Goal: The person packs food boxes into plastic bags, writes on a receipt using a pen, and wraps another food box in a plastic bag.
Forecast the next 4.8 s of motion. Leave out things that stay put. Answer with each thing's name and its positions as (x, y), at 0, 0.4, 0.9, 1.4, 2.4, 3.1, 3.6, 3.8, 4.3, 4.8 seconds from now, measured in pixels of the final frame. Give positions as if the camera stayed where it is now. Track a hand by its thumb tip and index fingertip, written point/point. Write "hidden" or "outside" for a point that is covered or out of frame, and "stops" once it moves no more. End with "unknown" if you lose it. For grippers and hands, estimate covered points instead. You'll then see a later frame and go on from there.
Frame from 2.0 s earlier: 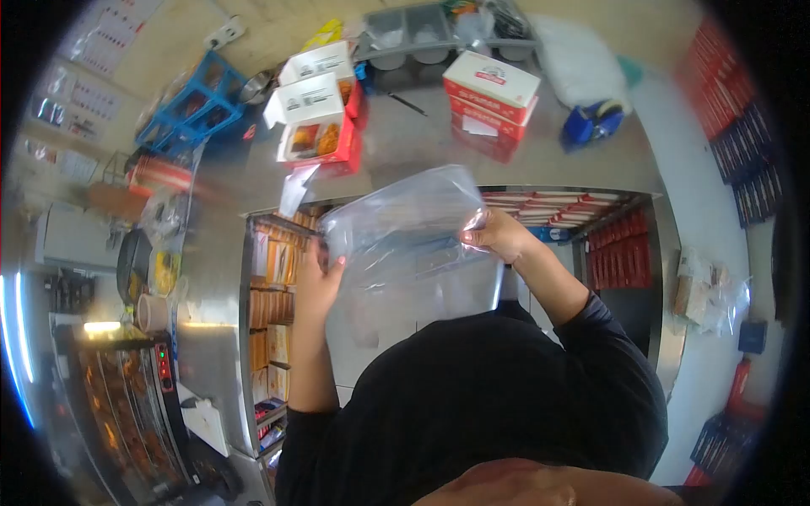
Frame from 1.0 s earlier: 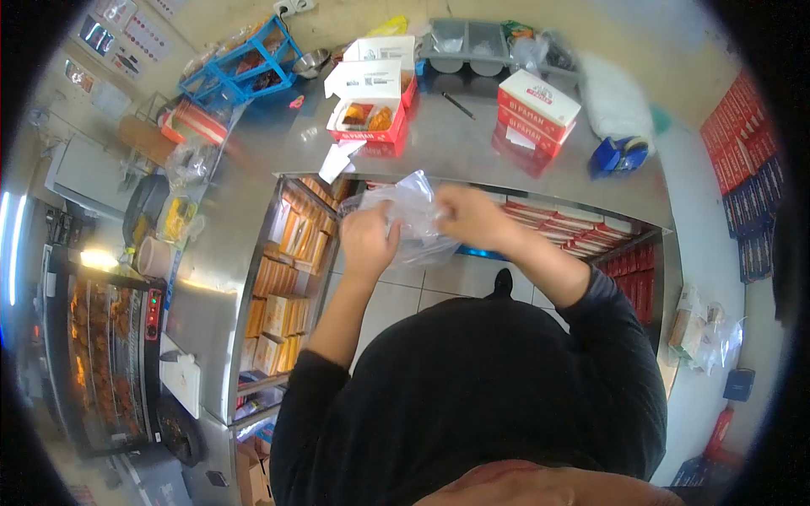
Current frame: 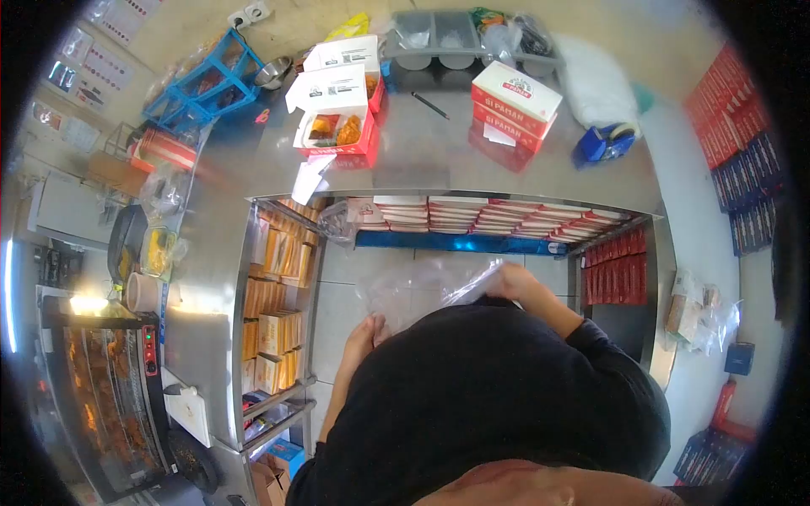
clear plastic carrier bag: (424, 285) (429, 256) (447, 145) (447, 126) (466, 69) (464, 151) (458, 136) (454, 74) (457, 15) (468, 11)
stack of closed red and white food boxes: (515, 101) (515, 101) (515, 101) (515, 101) (499, 39) (435, 118) stops
left hand: (368, 321)/(381, 329) (343, 298)/(347, 287) (368, 163)/(360, 156) (434, 155)/(436, 138) (459, 10)/(472, 24) (396, 163)/(397, 156) (394, 107)/(386, 106) (378, 67)/(374, 68) (393, 8)/(393, 2) outside
right hand: (490, 263)/(481, 266) (508, 217)/(509, 207) (514, 138)/(514, 133) (471, 150)/(457, 127) (548, 27)/(526, 36) (518, 154)/(511, 152) (505, 104)/(510, 102) (507, 62)/(506, 57) outside (514, 22)/(520, 19)

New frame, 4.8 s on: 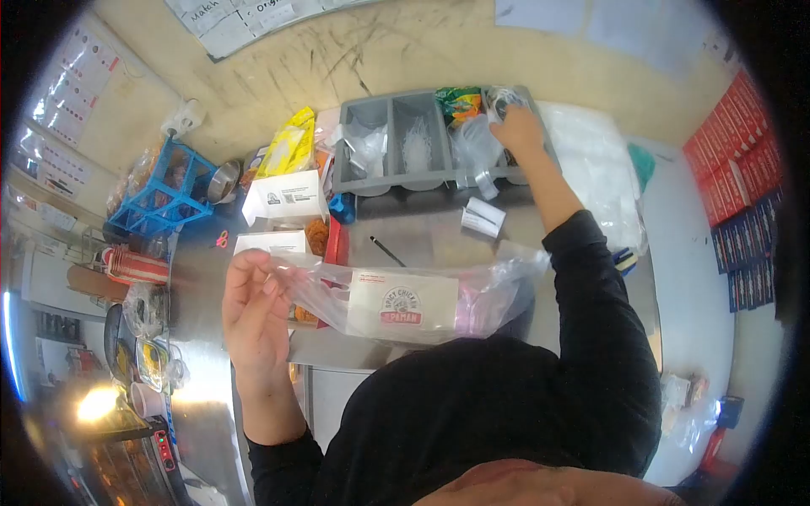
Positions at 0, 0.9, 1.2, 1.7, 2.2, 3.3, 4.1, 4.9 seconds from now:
clear plastic carrier bag: (411, 297) (338, 280) (335, 275) (340, 279) (339, 280) (317, 383) (292, 360) (325, 361)
clear disposable plastic glove: (366, 145) (348, 147) (350, 141) (350, 136) (351, 114) (332, 170) (361, 146) (515, 68)
left hand: (269, 285)/(262, 253) (221, 316)/(223, 300) (221, 314)/(223, 297) (225, 321)/(225, 302) (228, 319)/(233, 300) (296, 293)/(304, 279) (271, 323)/(260, 307) (308, 329)/(303, 315)
right hand: (497, 125)/(504, 116) (334, 140)/(344, 124) (350, 132)/(355, 131) (350, 125)/(353, 124) (354, 86)/(360, 87) (340, 69)/(302, 68) (368, 149)/(363, 132) (395, 189)/(394, 162)

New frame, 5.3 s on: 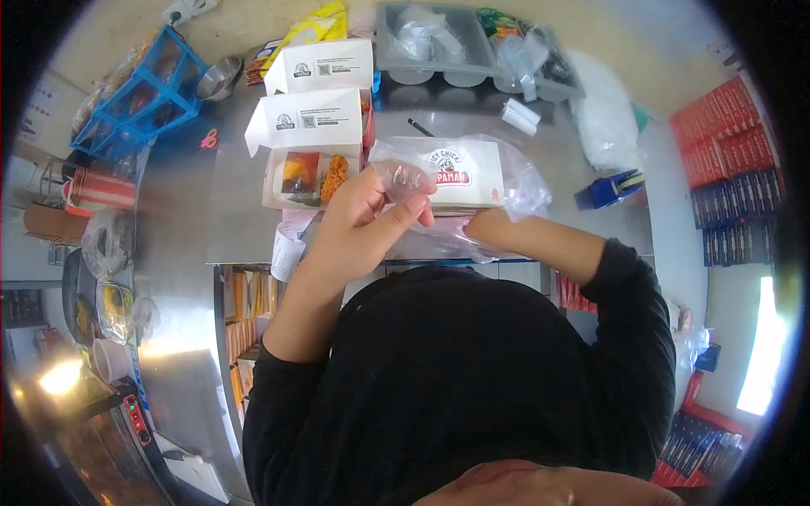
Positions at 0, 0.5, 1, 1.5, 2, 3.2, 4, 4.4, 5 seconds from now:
clear plastic carrier bag: (462, 196) (477, 167) (466, 220) (450, 244) (486, 230) (524, 229) (463, 198) stops
stack of closed red and white food boxes: (445, 173) (445, 173) (445, 173) (445, 173) (445, 173) (504, 176) (453, 184) stops
left hand: (418, 200)/(424, 190) (393, 103)/(440, 87) (413, 194)/(389, 170) (505, 222)/(509, 194) (521, 242)/(512, 236) (556, 207)/(561, 204) (492, 186)/(488, 186) (489, 181)/(489, 179) (490, 197)/(482, 181)
right hand: (483, 249)/(484, 239) (594, 173)/(609, 166) (563, 252)/(557, 180) (490, 224)/(478, 213) (542, 168)/(514, 129) (526, 129)/(509, 123) (463, 59)/(461, 58) (472, 37)/(469, 34) (492, 50)/(484, 50)

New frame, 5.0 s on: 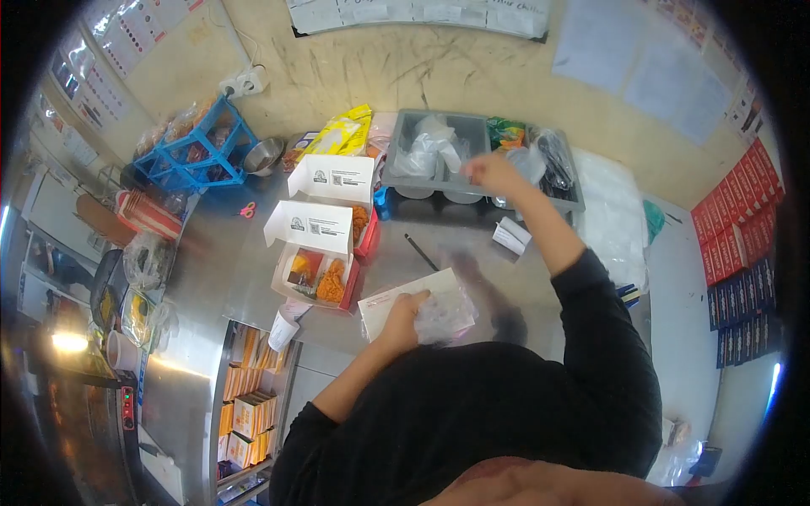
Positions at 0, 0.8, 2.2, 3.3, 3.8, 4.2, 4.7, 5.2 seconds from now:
clear plastic carrier bag: (430, 314) (457, 321) (467, 329) stops
white paper receipt: (511, 235) (511, 235) (511, 235) (513, 236) (583, 293) (565, 256) (566, 281) (390, 356)
left hand: (440, 322)/(437, 307) (474, 342)/(468, 317) (446, 328)/(449, 323) (503, 239)/(491, 235) (605, 271)/(608, 270) (589, 291)/(604, 302) (576, 273)/(588, 273) (398, 328)/(397, 297)
right hand: (472, 176)/(467, 176) (479, 335)/(483, 325) (455, 336)/(466, 324) (562, 306)/(560, 297) (566, 319)/(565, 309) (615, 315)/(612, 315) (589, 325)/(586, 329) (545, 279)/(542, 279)

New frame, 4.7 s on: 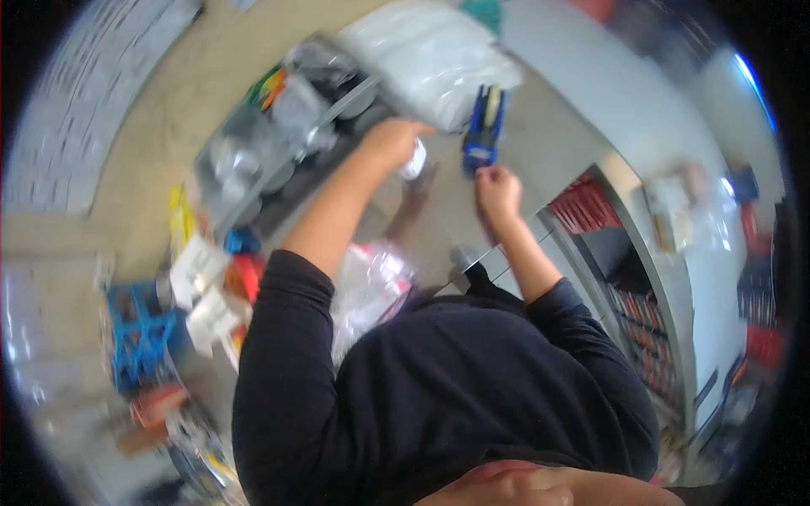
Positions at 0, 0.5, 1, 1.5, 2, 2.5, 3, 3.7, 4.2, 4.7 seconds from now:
clear plastic carrier bag: (370, 293) (370, 293) (370, 293) (370, 293) (370, 293) (370, 293) (370, 293) (356, 311) (370, 331) (680, 336)
stack of closed red and white food boxes: (362, 300) (362, 300) (362, 300) (362, 300) (362, 300) (362, 300) (362, 300) (345, 306) (360, 329) (663, 306)
white paper receipt: (413, 158) (318, 370) (332, 331) (323, 336) (323, 336) (323, 336) (323, 336) (336, 340) (344, 342) (653, 314)
left hand: (414, 143)/(428, 130) (303, 345)/(281, 324) (327, 350)/(316, 332) (394, 190)/(397, 176) (470, 148)/(486, 163) (494, 166)/(503, 176) (507, 174)/(508, 179) (314, 358)/(318, 350) (321, 335)/(334, 315) (537, 316)/(534, 295)
right hand: (483, 171)/(485, 176) (376, 187)/(377, 188) (306, 308)/(302, 290) (455, 126)/(449, 130) (496, 237)/(495, 243) (491, 262)/(490, 266) (502, 258)/(505, 260) (361, 343)/(370, 332) (354, 325)/(338, 305) (685, 308)/(685, 299)

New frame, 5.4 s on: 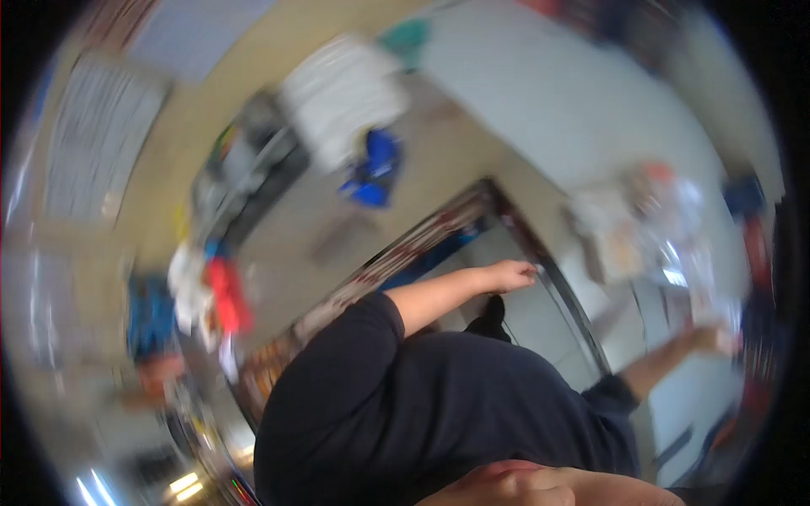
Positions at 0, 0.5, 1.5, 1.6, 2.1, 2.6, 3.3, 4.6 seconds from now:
clear plastic carrier bag: (702, 319) (605, 341) (207, 322) stops
stack of closed red and white food boxes: (690, 314) hidden hidden hidden (531, 329) stops
open box of fried chicken: (209, 310) (209, 310) (231, 304) (231, 305) (238, 242) stops
open box of fried chicken: (202, 272) (202, 272) (214, 258) (226, 250) (264, 190) stops
white paper receipt: (228, 357) (228, 357) (259, 354) (261, 357) (258, 295) (267, 302) (260, 298) hidden
dark pen: (231, 272) (231, 272) (231, 259) (236, 246) (261, 210) (246, 301) (236, 307) (242, 296)
left hand: (531, 281)/(532, 271) (237, 321)/(236, 316) (228, 341)/(228, 330) (228, 341)/(230, 330) (224, 296)/(234, 291) (237, 323)/(244, 322) (245, 304)/(234, 288) unknown
right hand: (721, 277)/(722, 278) (291, 271)/(282, 266) (228, 266)/(236, 258) (234, 254)/(242, 247) (263, 220)/(263, 215) (248, 301)/(243, 293) (236, 307)/(237, 304) (238, 296)/(238, 293)

